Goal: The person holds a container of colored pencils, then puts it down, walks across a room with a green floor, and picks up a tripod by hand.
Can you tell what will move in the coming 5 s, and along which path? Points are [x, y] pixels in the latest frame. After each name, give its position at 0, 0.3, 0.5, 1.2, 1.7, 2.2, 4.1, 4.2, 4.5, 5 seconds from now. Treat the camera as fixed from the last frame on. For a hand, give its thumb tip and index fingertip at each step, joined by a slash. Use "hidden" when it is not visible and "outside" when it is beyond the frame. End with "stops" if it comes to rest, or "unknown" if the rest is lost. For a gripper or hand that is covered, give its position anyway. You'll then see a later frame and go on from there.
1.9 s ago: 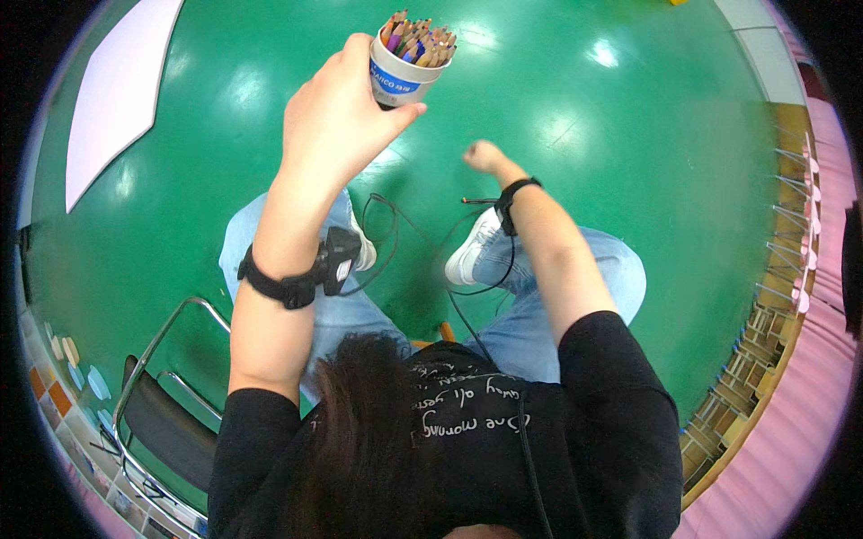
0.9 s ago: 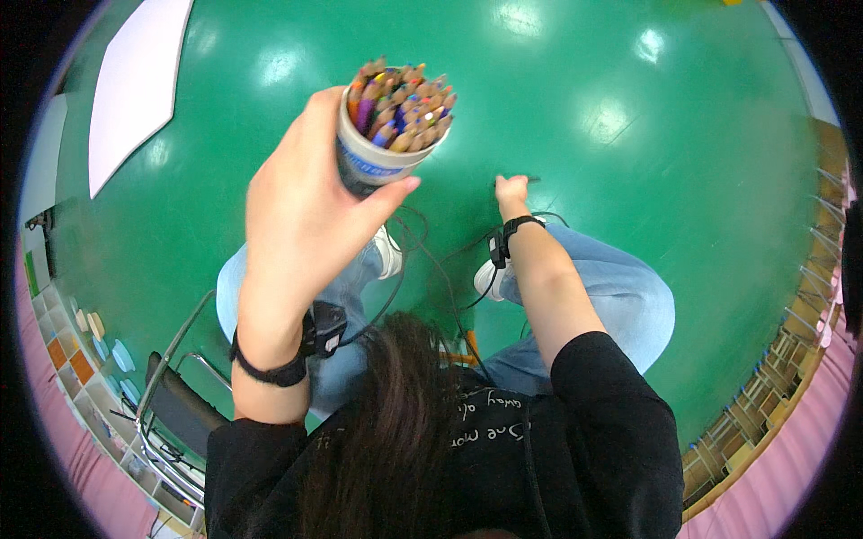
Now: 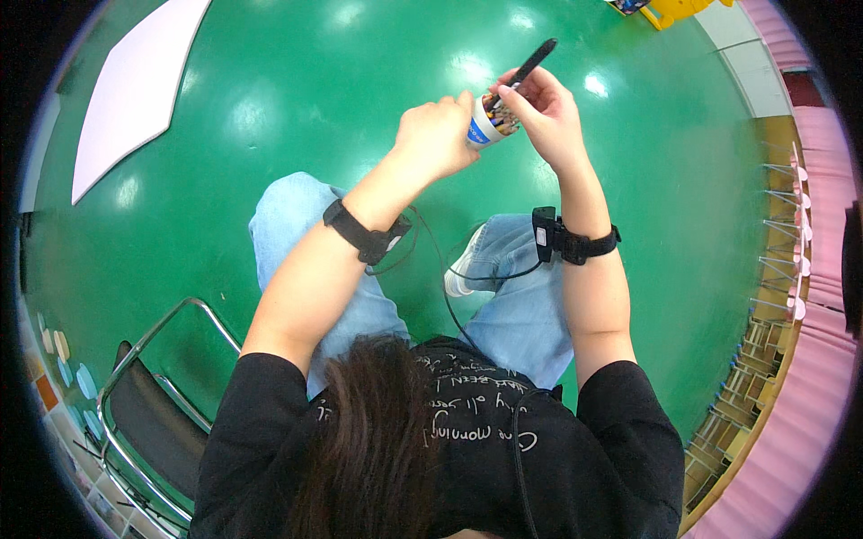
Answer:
cylindrical container of colored pencils: [491, 120] [491, 117] [487, 115] [483, 103] [483, 101] [494, 95] hidden hidden hidden [825, 276]
black pen: [522, 71] [517, 101] [513, 97] hidden hidden hidden hidden hidden hidden hidden
left hand: [473, 152]/[459, 112] [475, 153]/[460, 112] [474, 148]/[460, 106] [477, 134]/[460, 95] [473, 130]/[456, 96] [481, 127]/[475, 76] outside outside outside [609, 12]/[615, 21]
right hand: [502, 91]/[505, 81] [515, 86]/[521, 72] [534, 79]/[541, 68] [496, 102]/[498, 94] [480, 108]/[484, 96] [474, 125]/[499, 67] unknown

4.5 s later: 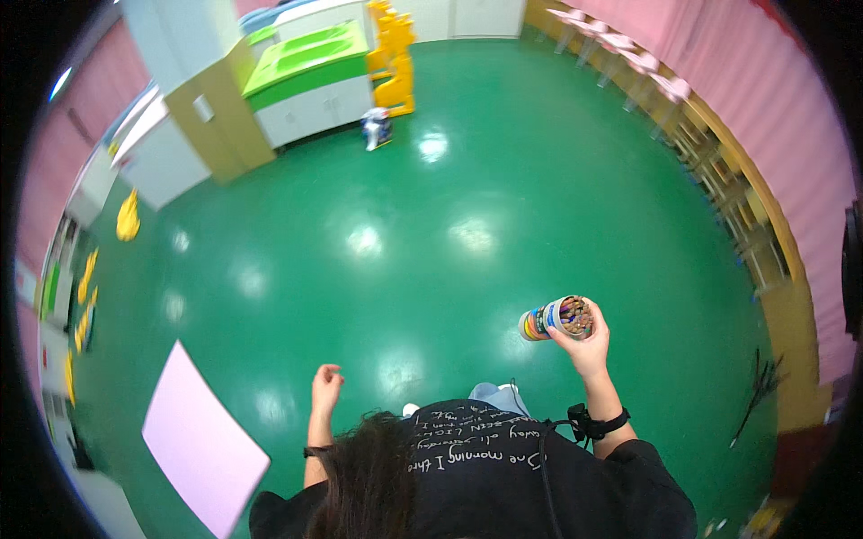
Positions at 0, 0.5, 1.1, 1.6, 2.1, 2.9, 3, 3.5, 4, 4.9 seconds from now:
cylindrical container of colored pencils: [557, 319] [575, 315] [573, 318] [586, 347] [652, 429] [698, 503] [693, 519] outside hidden hidden
left hand: [333, 376]/[335, 369] [425, 270]/[429, 264] [518, 215]/[523, 217] [578, 289]/[580, 296] [655, 351]/[657, 356] [709, 442]/[707, 450] [717, 463]/[715, 470] unknown
right hand: [550, 326]/[571, 299] [563, 317]/[591, 311] [564, 310]/[587, 327] [577, 334]/[594, 359] [648, 418]/[656, 441] [698, 496]/[698, 512] [693, 512]/[692, 528] outside unknown

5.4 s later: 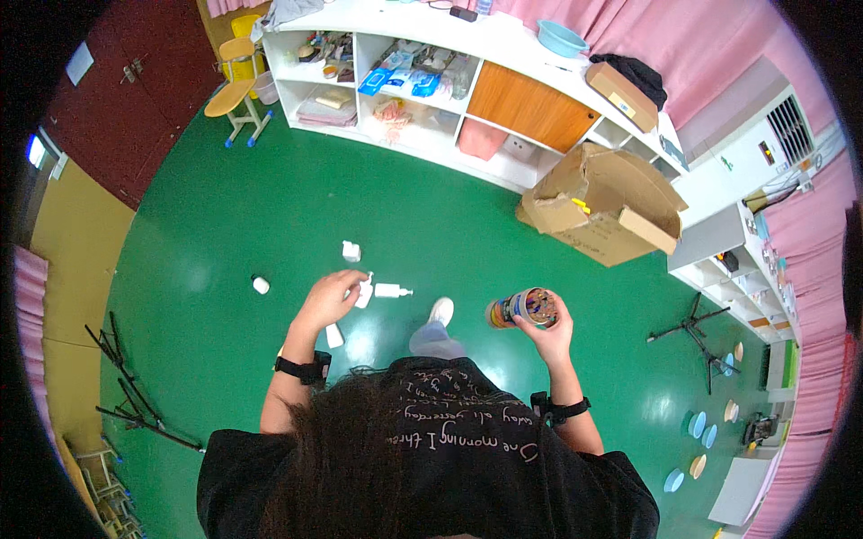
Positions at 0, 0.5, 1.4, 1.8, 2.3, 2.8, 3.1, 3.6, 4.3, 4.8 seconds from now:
cylindrical container of colored pencils: [523, 309] [520, 156] [458, 89] hidden hidden hidden hidden hidden hidden hidden
left hand: [357, 289]/[362, 281] [376, 174]/[379, 168] [360, 91]/[364, 88] [375, 76]/[379, 75] [393, 63]/[391, 68] [395, 60]/[398, 62] [419, 66]/[422, 69] [464, 98]/[468, 103] [546, 162]/[547, 169] [613, 221]/[612, 227]
right hand: [520, 317]/[542, 293] [517, 166]/[528, 146] [450, 87]/[464, 89] [449, 100]/[456, 101] [449, 103]/[454, 105] [452, 106]/[457, 111] [483, 141]/[486, 147] [501, 196]/[503, 201] [517, 268]/[517, 271] [614, 315]/[612, 318]

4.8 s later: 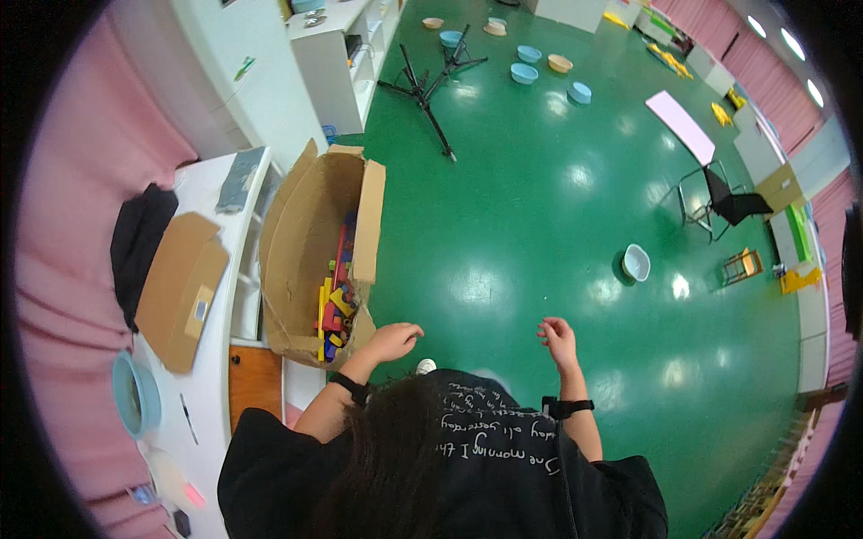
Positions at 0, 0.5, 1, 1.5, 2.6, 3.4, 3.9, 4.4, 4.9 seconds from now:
black tripod stand: [426, 108] [426, 108] [426, 108] [426, 108] [426, 108] [425, 109] [428, 106] [438, 68] [464, 42]
left hand: [415, 340]/[420, 336] [464, 225]/[467, 225] [432, 157]/[434, 157] [418, 104]/[420, 105] [393, 62]/[394, 64] [392, 85]/[394, 86] [397, 83]/[399, 83] [399, 59]/[402, 59] [400, 37]/[403, 38]
right hand: [546, 326]/[544, 322] [580, 216]/[577, 216] [527, 135]/[525, 137] [487, 85]/[486, 88] [452, 76]/[451, 79] [433, 134]/[440, 136] [436, 126]/[441, 127] [453, 89]/[459, 90] [493, 56]/[497, 53]

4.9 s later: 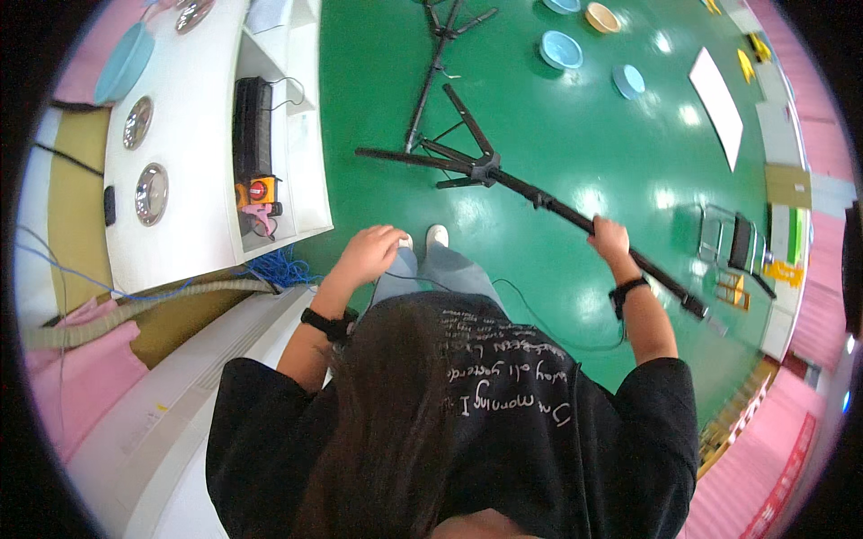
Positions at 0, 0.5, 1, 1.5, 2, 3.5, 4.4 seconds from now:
black tripod stand: [542, 199] [552, 197] [547, 184] [551, 159] [569, 159] [589, 486] [591, 502]
left hand: [397, 244]/[402, 237] [404, 247]/[411, 244] [517, 226]/[527, 212] [589, 146]/[587, 122] [579, 163]/[592, 130] [639, 346]/[639, 347] [656, 426]/[654, 429]
right hand: [589, 237]/[596, 225] [573, 192]/[573, 189] [541, 187]/[543, 184] [528, 198]/[527, 187] [550, 150]/[558, 149] [560, 502]/[556, 501] [570, 532]/[569, 532]

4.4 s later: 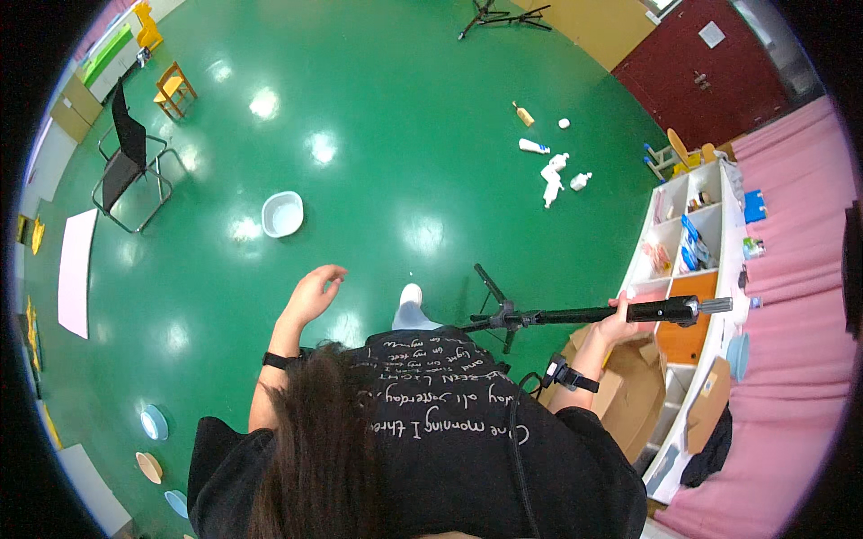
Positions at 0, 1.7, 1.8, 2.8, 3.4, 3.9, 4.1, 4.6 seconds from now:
black tripod stand: [553, 317] outside outside outside stops
left hand: [336, 282]/[342, 272] outside outside outside outside outside stops
right hand: [626, 290]/[626, 300] outside outside outside outside outside outside outside

